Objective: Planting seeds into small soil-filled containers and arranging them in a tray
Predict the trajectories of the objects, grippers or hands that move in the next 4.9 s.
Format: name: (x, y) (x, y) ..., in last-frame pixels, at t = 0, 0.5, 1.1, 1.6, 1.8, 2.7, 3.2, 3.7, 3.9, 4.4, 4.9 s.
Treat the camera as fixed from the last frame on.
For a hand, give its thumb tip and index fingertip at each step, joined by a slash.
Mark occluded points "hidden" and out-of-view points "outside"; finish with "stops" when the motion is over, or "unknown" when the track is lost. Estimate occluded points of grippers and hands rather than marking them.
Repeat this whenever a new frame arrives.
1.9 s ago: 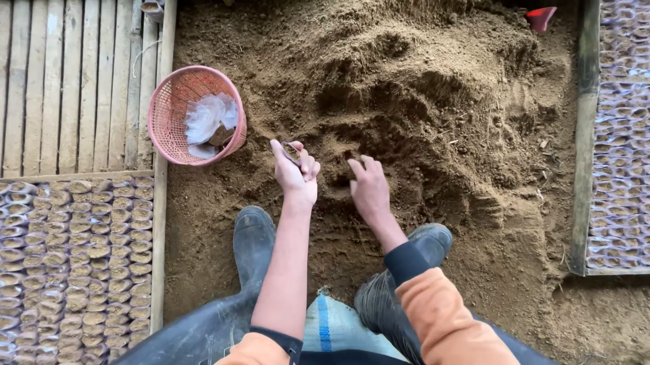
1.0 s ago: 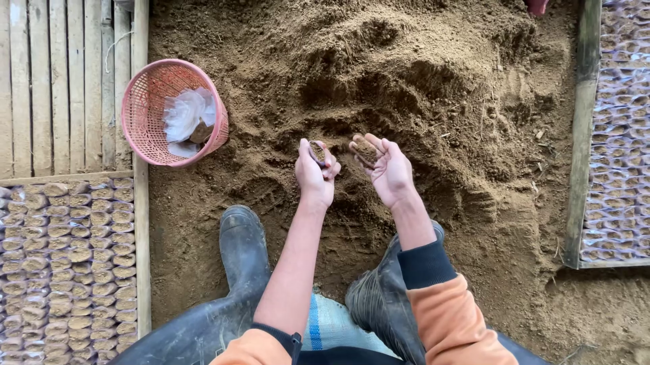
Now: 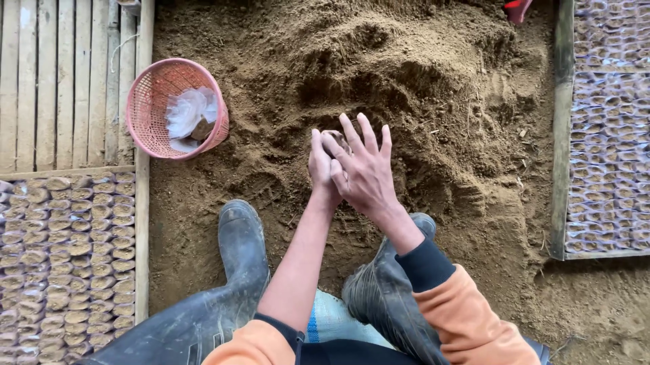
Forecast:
small soil-filled plastic bag: (333, 144) (320, 147) (318, 146) (319, 149) (318, 149) (320, 153) (316, 145) stops
left hand: (314, 132)/(339, 138) (297, 132)/(329, 146) (300, 128)/(329, 141) (298, 130)/(323, 151) (299, 132)/(324, 153) (302, 131)/(326, 157) (301, 129)/(326, 144) (308, 126)/(330, 142) (304, 121)/(325, 140) (306, 123)/(330, 138) (297, 127)/(324, 144)
right hand: (337, 160)/(325, 135) (321, 165)/(316, 145) (322, 167)/(321, 139) (304, 167)/(313, 146) (303, 170)/(313, 148) (310, 168)/(318, 147) (306, 165)/(313, 136) (318, 158)/(321, 140) (335, 150)/(323, 131) (344, 150)/(328, 139) (333, 166)/(313, 148)

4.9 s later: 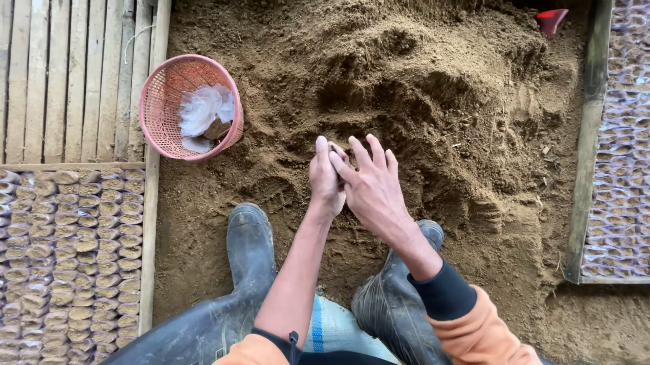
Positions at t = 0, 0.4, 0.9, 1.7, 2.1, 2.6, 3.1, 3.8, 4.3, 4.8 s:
small soil-filled plastic bag: (336, 154) (303, 147) (310, 148) (339, 153) (343, 149) (345, 150) (347, 152) (351, 152) (347, 155) (346, 154)
left hand: (316, 135)/(342, 154) (284, 125)/(310, 138) (295, 131)/(316, 142) (325, 137)/(344, 147) (336, 135)/(356, 137) (326, 128)/(352, 144) (328, 127)/(356, 143) (337, 127)/(360, 148) (331, 133)/(353, 154) (326, 131)/(357, 151)
right hand: (350, 177)/(331, 157) (351, 181)/(358, 153) (388, 149)/(378, 144) (380, 138)/(362, 126) (353, 161)/(346, 136) (370, 158)/(354, 131) (370, 158)/(353, 148) (365, 161)/(350, 149) (364, 179)/(344, 155) (365, 179)/(349, 148)

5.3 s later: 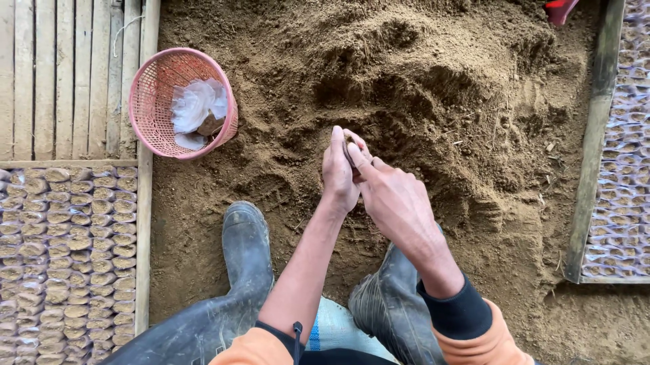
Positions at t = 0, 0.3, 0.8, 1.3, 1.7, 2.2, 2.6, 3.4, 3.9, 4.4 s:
small soil-filled plastic bag: (350, 154) (357, 156) (351, 154) (357, 156) (347, 154) (342, 156) (349, 154) (404, 114) (287, 62) hidden
left hand: (333, 126)/(361, 147) (344, 131)/(365, 148) (338, 131)/(357, 152) (345, 131)/(365, 152) (326, 134)/(356, 154) (321, 138)/(350, 158) (308, 139)/(341, 127) (355, 157)/(364, 156) (197, 195)/(201, 193) (122, 101)/(123, 114)
right hand: (366, 177)/(350, 148) (371, 171)/(357, 147) (372, 172)/(356, 138) (371, 179)/(354, 162) (364, 177)/(346, 158) (361, 180)/(339, 156) (342, 175)/(355, 143) (400, 130)/(397, 119) (288, 82)/(291, 62) (251, 66)/(251, 53)

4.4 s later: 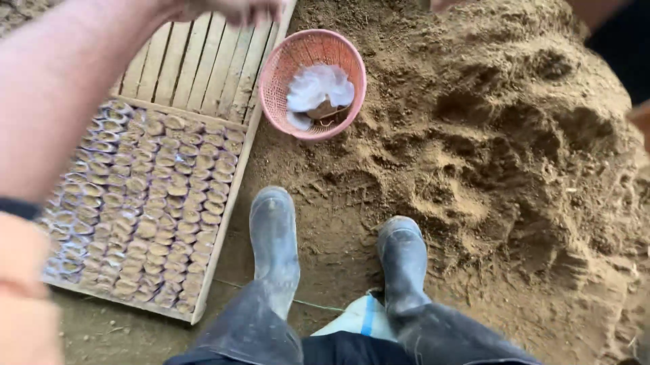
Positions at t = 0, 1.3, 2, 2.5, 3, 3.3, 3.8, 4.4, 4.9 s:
left hand: (291, 68)/(286, 81) outside outside outside outside outside outside (295, 32)/(301, 45) (292, 63)/(292, 72)
right hand: (419, 63)/(418, 50) outside outside outside outside outside outside (321, 79)/(317, 82) (325, 77)/(320, 83)

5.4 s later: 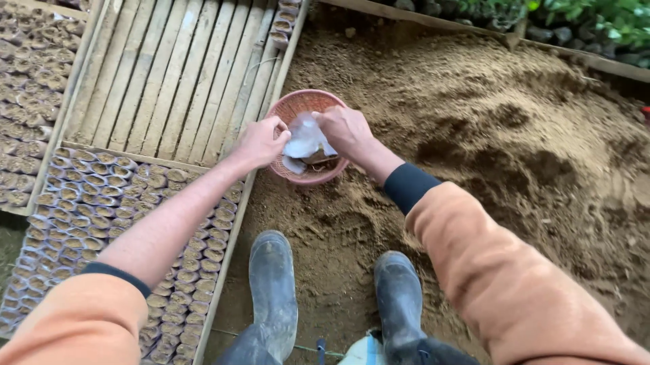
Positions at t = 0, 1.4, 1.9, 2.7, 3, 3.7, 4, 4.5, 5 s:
small clear plastic bag: (308, 124) (550, 250) (562, 234) (477, 212) (499, 225) (509, 239) (494, 238) (467, 223) (470, 177)
left hand: (291, 135)/(290, 136) (542, 256)/(555, 224) (555, 243)/(560, 206) (498, 204)/(500, 193) (516, 224)/(523, 209) (520, 246)/(506, 201) (501, 236)/(485, 203) (464, 206)/(461, 183) (476, 170)/(477, 134)
right hand: (327, 122)/(322, 128) (559, 305)/(568, 265) (556, 268)/(553, 243) (468, 218)/(464, 222) (487, 227)/(482, 230) (514, 242)/(498, 249) (480, 246)/(477, 237) (455, 262)/(472, 230) (410, 240)/(440, 204)

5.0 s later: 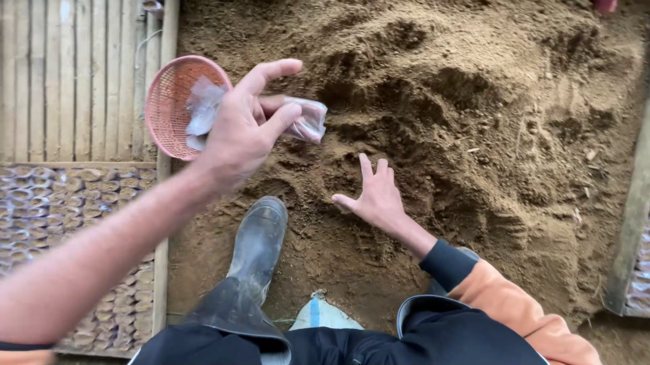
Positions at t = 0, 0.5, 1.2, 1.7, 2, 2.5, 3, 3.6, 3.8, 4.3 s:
small clear plastic bag: (305, 119) (331, 154) (350, 179) (342, 175) (342, 174) (349, 184) (341, 174) (343, 171) (339, 176) (335, 173)
left hand: (302, 109)/(302, 66) (336, 165)/(351, 132) (345, 212)/(348, 197) (339, 211)/(342, 194) (340, 210)/(343, 193) (353, 201)/(349, 192) (342, 202)/(342, 190) (345, 199)/(344, 187) (347, 200)/(344, 190) (334, 203)/(332, 193)
right hand: (331, 199)/(363, 155) (363, 182)/(357, 170) (355, 160)/(354, 150) (373, 185)/(372, 155) (366, 193)/(367, 172) (356, 181)/(342, 150) (358, 191)/(352, 151) (349, 178)/(346, 152) (351, 188)/(333, 146) (370, 183)/(364, 155)

